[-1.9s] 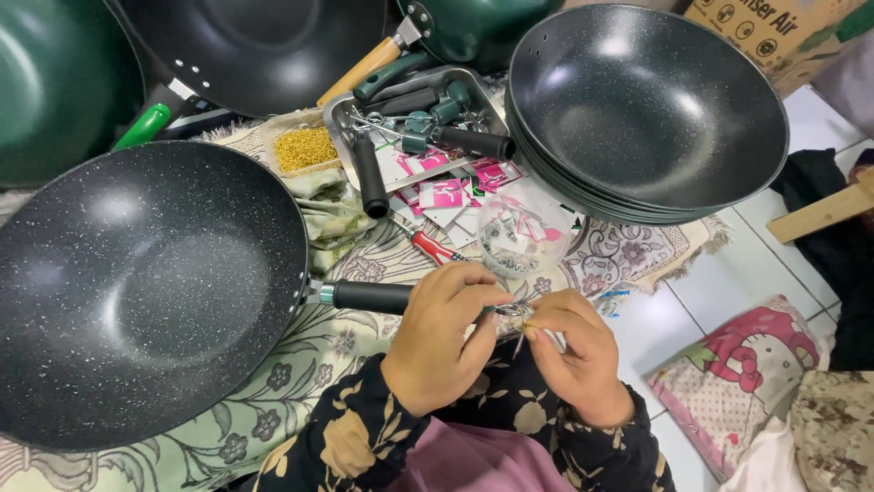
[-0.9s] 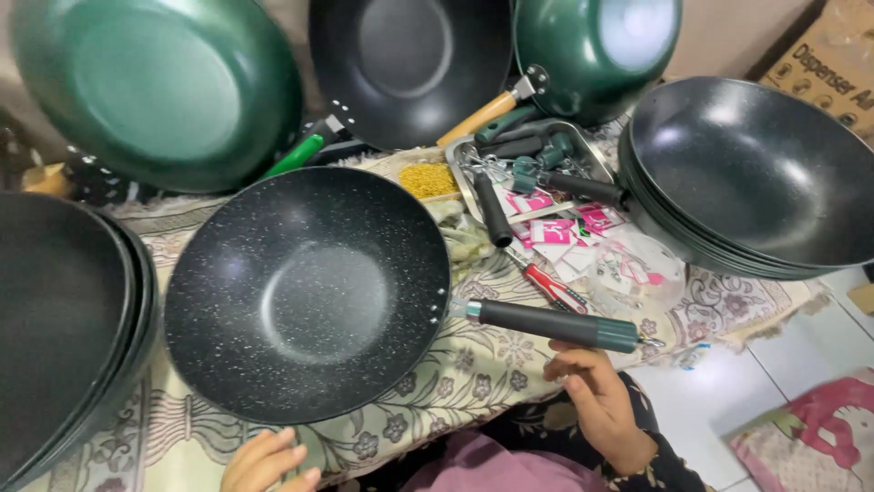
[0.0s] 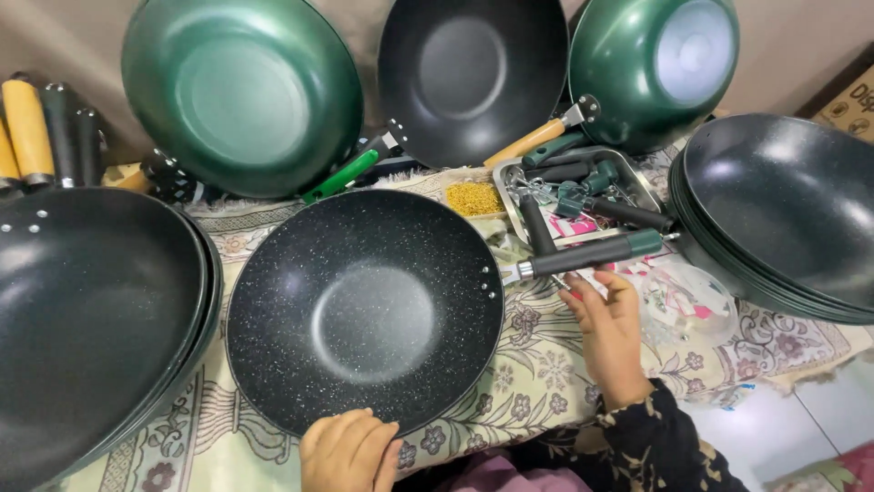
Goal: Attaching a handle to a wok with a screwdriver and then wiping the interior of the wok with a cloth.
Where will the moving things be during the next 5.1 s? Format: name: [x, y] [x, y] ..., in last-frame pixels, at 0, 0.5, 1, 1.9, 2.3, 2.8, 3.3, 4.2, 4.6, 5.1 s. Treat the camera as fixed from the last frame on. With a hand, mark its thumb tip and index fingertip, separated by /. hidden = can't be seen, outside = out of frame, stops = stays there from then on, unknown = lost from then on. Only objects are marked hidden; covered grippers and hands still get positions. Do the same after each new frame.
black speckled wok with black and green handle: [366, 312] [355, 324] [367, 316] [362, 319] [349, 328] [371, 327] [370, 337] [398, 351] [384, 366] [358, 354]
stained pale green cloth: [505, 249] [505, 249] [505, 249] [518, 323] [543, 373] [541, 370] [540, 368] [412, 258] [357, 263] [276, 457]
left hand: [399, 445]/[395, 430] [409, 463]/[399, 445] [330, 448]/[328, 419] [327, 450]/[320, 426] [361, 460]/[348, 456] [367, 468]/[357, 451] [288, 445]/[234, 393] [356, 479]/[295, 443] [327, 486]/[272, 422] [303, 488]/[261, 417]
right hand: [590, 295]/[598, 275] [491, 376]/[492, 363] [491, 312]/[493, 267] [506, 369]/[503, 351] [585, 408]/[599, 411] [494, 373]/[474, 343] [555, 380]/[555, 368] [454, 264]/[431, 245] [376, 268]/[358, 254] [332, 467]/[310, 448]

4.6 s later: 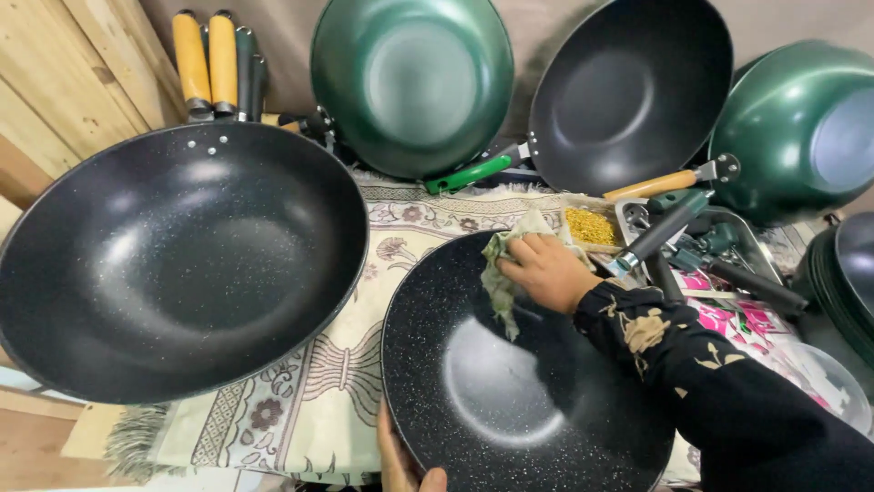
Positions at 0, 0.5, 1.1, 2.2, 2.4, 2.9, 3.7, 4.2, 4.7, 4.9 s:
black speckled wok with black and green handle: [519, 372] [515, 353] [523, 391] [531, 383] [532, 377] [530, 381] [534, 388] [536, 379] stops
stained pale green cloth: [511, 267] [443, 426] [520, 316] [467, 350] [477, 415] [546, 424] [504, 263] [476, 446] [582, 349] [566, 267]
right hand: [515, 276]/[502, 258] [460, 453]/[436, 427] [521, 331]/[503, 315] [482, 361]/[458, 344] [493, 452]/[460, 412] [563, 458]/[532, 423] [511, 294]/[483, 263] [514, 477]/[452, 443] [607, 360]/[554, 314] [566, 295]/[540, 272]

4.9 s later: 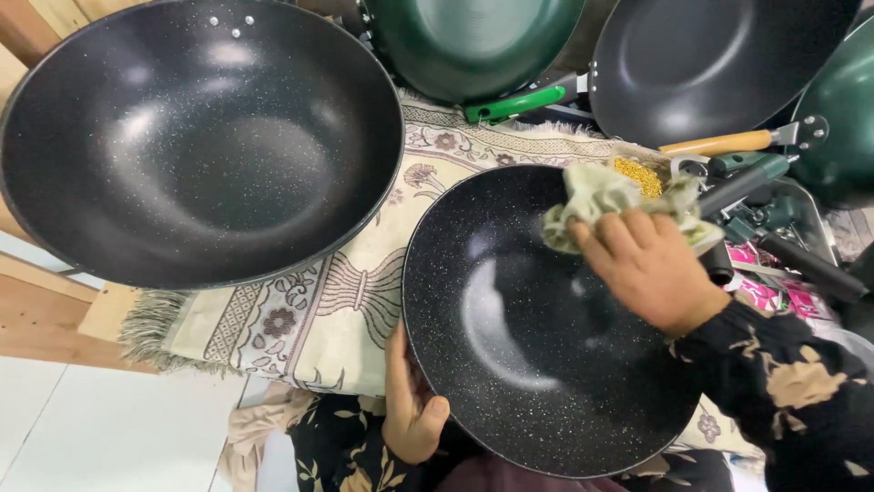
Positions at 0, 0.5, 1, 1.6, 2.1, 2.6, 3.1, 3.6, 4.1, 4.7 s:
black speckled wok with black and green handle: [552, 321] [546, 323] [550, 324] [545, 325] [550, 316] [545, 316] [507, 332] [532, 338] [558, 332] [566, 332]
stained pale green cloth: [608, 208] [530, 283] [444, 251] [557, 287] [490, 296] [580, 398] [640, 423] [635, 307] [493, 223] [544, 385]
left hand: [443, 398]/[413, 313] [445, 397]/[410, 316] [448, 393]/[413, 314] [440, 395]/[408, 314] [434, 387]/[401, 315] [428, 382]/[401, 306] [377, 372]/[364, 317] [400, 388]/[386, 316] [436, 379]/[418, 308] [438, 374]/[418, 299]
right hand: [600, 240]/[577, 211] [558, 334]/[518, 302] [460, 317]/[422, 264] [580, 319]/[548, 302] [537, 352]/[474, 322] [597, 491]/[569, 439] [652, 489]/[651, 485] [650, 361]/[638, 341] [493, 302]/[479, 240] [592, 459]/[544, 414]

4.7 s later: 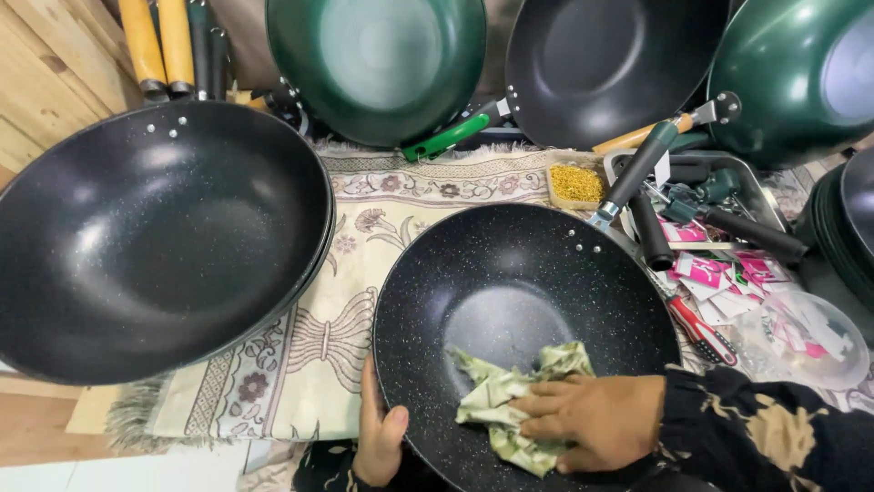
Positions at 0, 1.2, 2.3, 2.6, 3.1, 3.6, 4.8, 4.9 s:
stained pale green cloth: [515, 403] [586, 351] [556, 427] [586, 331] [453, 271] [494, 434] [552, 268] [519, 258]
left hand: [407, 414]/[381, 344] [447, 446]/[393, 363] [437, 444]/[393, 362] [433, 439]/[386, 363] [433, 442]/[390, 361] [429, 445]/[389, 359] [445, 454]/[379, 379] [445, 452]/[381, 378]
right hand: [567, 468]/[521, 432] [601, 375]/[599, 370] [600, 472]/[579, 460] [604, 357]/[582, 346] [456, 299]/[449, 279] [539, 461]/[497, 457] [572, 315]/[544, 296] [538, 301]/[516, 286]

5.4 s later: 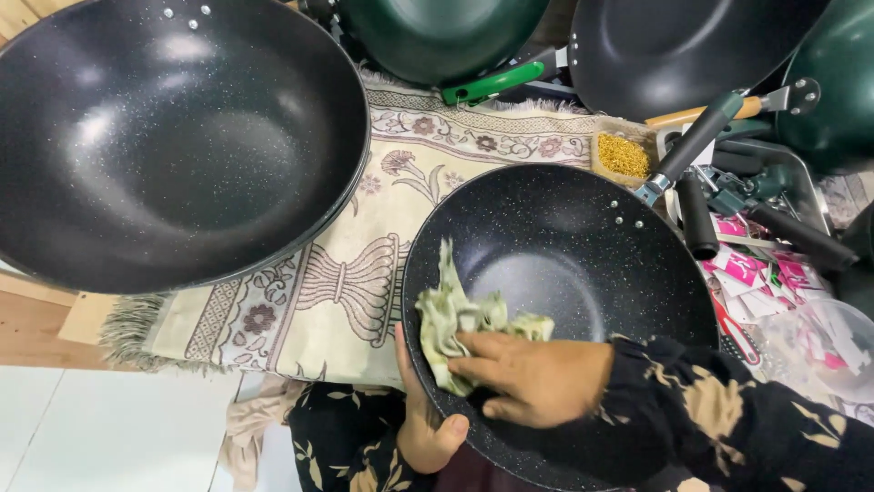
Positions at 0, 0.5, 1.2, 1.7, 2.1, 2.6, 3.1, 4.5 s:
stained pale green cloth: [462, 328] [582, 293] [533, 361] [559, 184] [430, 295] [620, 376] [568, 190] [482, 262]
right hand: [496, 410]/[456, 364] [602, 334]/[569, 315] [559, 408]/[534, 393] [558, 225]/[538, 183] [471, 381]/[422, 321] [655, 435]/[638, 427] [562, 256]/[550, 211] [515, 321]/[470, 290]

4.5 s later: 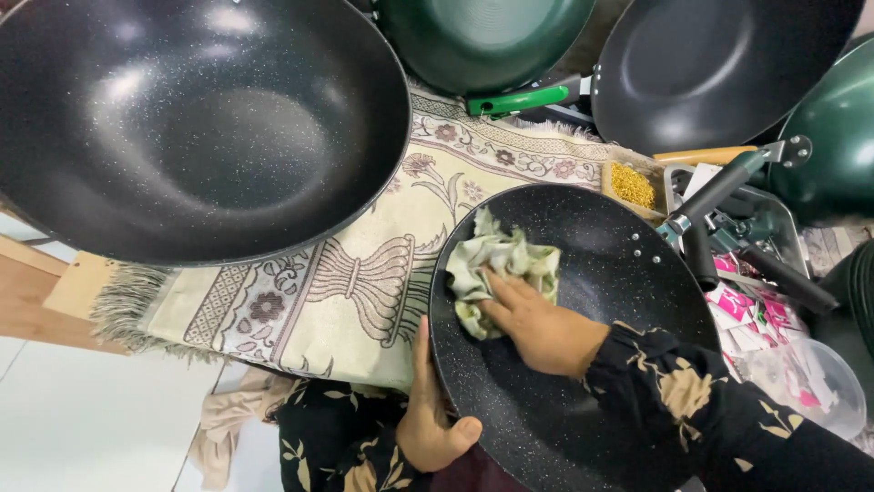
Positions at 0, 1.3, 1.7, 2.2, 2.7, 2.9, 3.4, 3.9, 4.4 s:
black speckled wok with black and green handle: [574, 339] [585, 340] [591, 338] [584, 341] [582, 341] [580, 339] [582, 342] [582, 344] [578, 335]
stained pale green cloth: [496, 271] [482, 245] [468, 373] [614, 327] [491, 244] [448, 290] [546, 420] [559, 286] [494, 345]
right hand: [524, 331]/[482, 297] [490, 278]/[467, 247] [514, 436]/[463, 386] [622, 374]/[604, 328] [493, 286]/[478, 245] [458, 341]/[441, 287] [588, 466]/[548, 431] [561, 341]/[547, 291] [522, 401]/[484, 357]

